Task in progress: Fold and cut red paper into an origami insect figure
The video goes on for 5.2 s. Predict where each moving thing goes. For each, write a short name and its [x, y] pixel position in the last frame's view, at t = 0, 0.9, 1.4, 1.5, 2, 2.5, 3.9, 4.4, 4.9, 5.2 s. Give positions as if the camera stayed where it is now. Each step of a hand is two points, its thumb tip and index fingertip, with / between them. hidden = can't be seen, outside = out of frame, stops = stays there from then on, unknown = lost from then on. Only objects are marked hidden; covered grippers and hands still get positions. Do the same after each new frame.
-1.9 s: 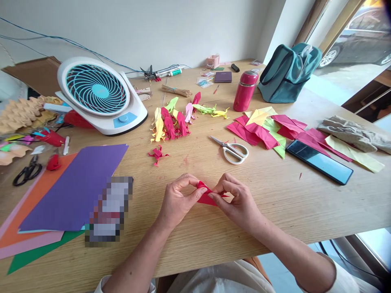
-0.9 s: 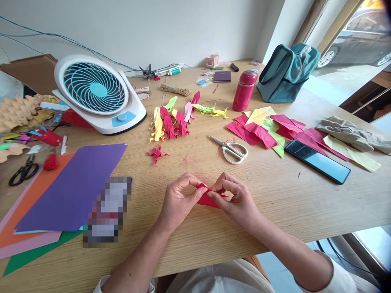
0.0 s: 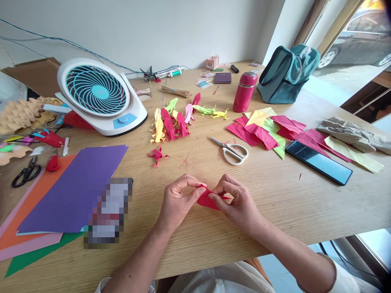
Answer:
red folded paper triangle: [207, 199] [207, 198] [207, 197] [207, 197] [205, 199] [211, 201] [207, 191] [208, 191] [209, 191] [207, 186]
left hand: [206, 188]/[204, 192] [205, 187]/[207, 187] [204, 186]/[209, 186] [204, 186]/[209, 185] [202, 186]/[207, 187] [212, 190]/[210, 183] [202, 190]/[207, 177] [203, 190]/[210, 181] [203, 191]/[211, 180] [212, 221]/[216, 195]
right hand: [213, 194]/[216, 202] [213, 194]/[217, 202] [214, 193]/[218, 203] [214, 193]/[218, 202] [213, 195]/[215, 203] [212, 192]/[217, 200] [238, 249]/[220, 239] [228, 222]/[213, 210] [226, 224]/[210, 208] [226, 224]/[210, 210]

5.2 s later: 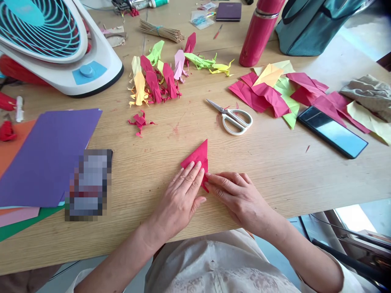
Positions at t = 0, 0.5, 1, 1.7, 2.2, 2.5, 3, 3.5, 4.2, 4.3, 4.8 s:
red folded paper triangle: [199, 160] [200, 160] [199, 161] [194, 162] [194, 164] [196, 163] [195, 162] [197, 166] stops
left hand: [204, 195]/[209, 169] [205, 202]/[207, 174] [207, 208]/[206, 175] [209, 220]/[209, 180] [210, 221]/[211, 179] [209, 218]/[212, 179] [210, 218]/[204, 178] [189, 175]/[197, 165] [203, 134]/[198, 115] [202, 134]/[196, 113] [196, 131]/[193, 111]
right hand: [218, 198]/[202, 184] [222, 203]/[207, 191] [220, 193]/[204, 179] [203, 179]/[192, 161] [201, 174]/[195, 152] [207, 161]/[197, 148] [212, 177]/[195, 167] [207, 180]/[196, 173] stops

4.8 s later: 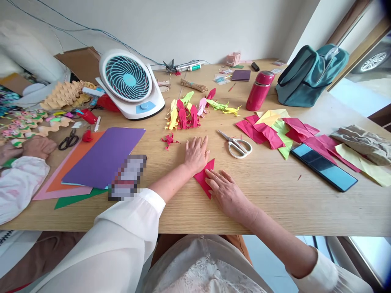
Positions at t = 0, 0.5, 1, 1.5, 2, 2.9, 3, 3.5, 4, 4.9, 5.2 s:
red folded paper triangle: [204, 177] [203, 176] [206, 178] [205, 177] [205, 179] [207, 183] [206, 187] [204, 190] [195, 179] [207, 162] [207, 162]
left hand: [208, 151]/[207, 137] [206, 151]/[204, 138] [208, 154]/[206, 142] [216, 150]/[211, 137] [219, 148]/[215, 135] [219, 157]/[217, 140] [222, 161]/[223, 145] [219, 161]/[221, 147] [191, 144]/[199, 139] [207, 157]/[213, 156] [205, 156]/[208, 161]
right hand: [213, 190]/[205, 184] [212, 189]/[205, 184] [211, 189]/[205, 183] [211, 190]/[205, 181] [212, 190]/[204, 182] [222, 182]/[213, 179] [225, 179]/[216, 176] [227, 179]/[218, 175] [204, 178]/[194, 173] [215, 153]/[211, 155] [215, 154]/[214, 149]

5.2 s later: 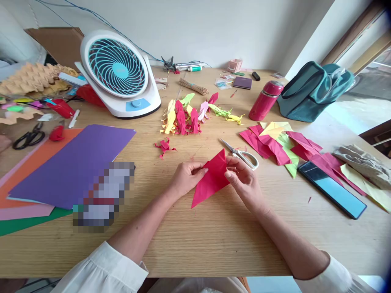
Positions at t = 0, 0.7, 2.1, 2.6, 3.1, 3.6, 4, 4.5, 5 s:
red folded paper triangle: [211, 179] [218, 188] [214, 180] [221, 207] [210, 189] [207, 184] [208, 191] [211, 188] [217, 180]
left hand: [209, 170]/[211, 175] [215, 177]/[209, 189] [212, 176]/[209, 180] [216, 182]/[218, 184] [207, 172]/[211, 176] [210, 176]/[207, 180] [209, 173]/[204, 184] [209, 172]/[204, 181] [205, 168]/[193, 179]
right hand: [224, 171]/[222, 164] [220, 172]/[221, 176] [218, 173]/[218, 176] [216, 184]/[212, 190] [220, 180]/[215, 186] [214, 183]/[217, 187] [212, 185]/[218, 191] [213, 180]/[222, 190] [223, 171]/[228, 183]

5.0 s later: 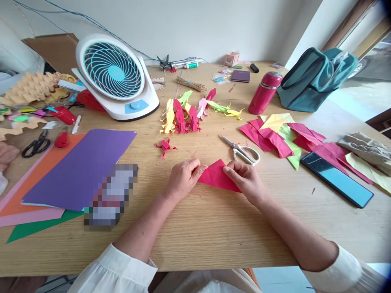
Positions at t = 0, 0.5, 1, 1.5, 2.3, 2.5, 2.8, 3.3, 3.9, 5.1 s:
red folded paper triangle: [218, 177] [222, 167] [203, 165] [200, 160] [192, 156] [194, 156] [192, 155] [192, 157] stops
white-handled scissors: [242, 151] [242, 151] [242, 151] [242, 151] [242, 151] [239, 152] [236, 151] [223, 176] [220, 190] [220, 189]
left hand: [206, 165]/[195, 176] [187, 151]/[195, 165] [210, 163]/[203, 172] [207, 160]/[204, 164] [202, 158]/[197, 157] [203, 159]/[197, 158] [199, 157]/[195, 157] [197, 157]/[197, 154] [197, 159]/[198, 158] [200, 160]/[201, 163]
right hand: [224, 166]/[229, 179] [229, 161]/[233, 173] [214, 171]/[218, 181] [209, 179]/[216, 187] [231, 162]/[230, 164] [242, 156]/[244, 151] [240, 158]/[240, 155] [214, 183]/[218, 185] [209, 194]/[212, 195] [211, 190]/[215, 194]

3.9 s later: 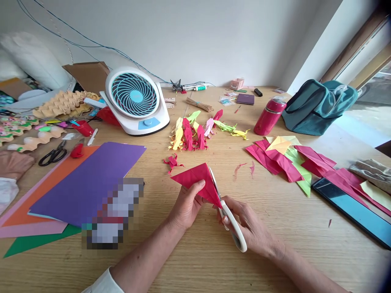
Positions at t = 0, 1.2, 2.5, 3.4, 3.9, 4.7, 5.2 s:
white-handled scissors: [229, 216] [229, 214] [229, 213] [229, 211] [230, 210] [232, 194] [246, 175]
left hand: [206, 180]/[206, 179] [209, 181]/[209, 183] [210, 182]/[212, 185] [208, 181]/[209, 182] stops
right hand: [217, 219]/[220, 219] [219, 214]/[223, 218] [218, 212]/[220, 216] [217, 211]/[226, 217] [217, 209]/[225, 216] [228, 195]/[234, 201] [250, 179]/[250, 176]

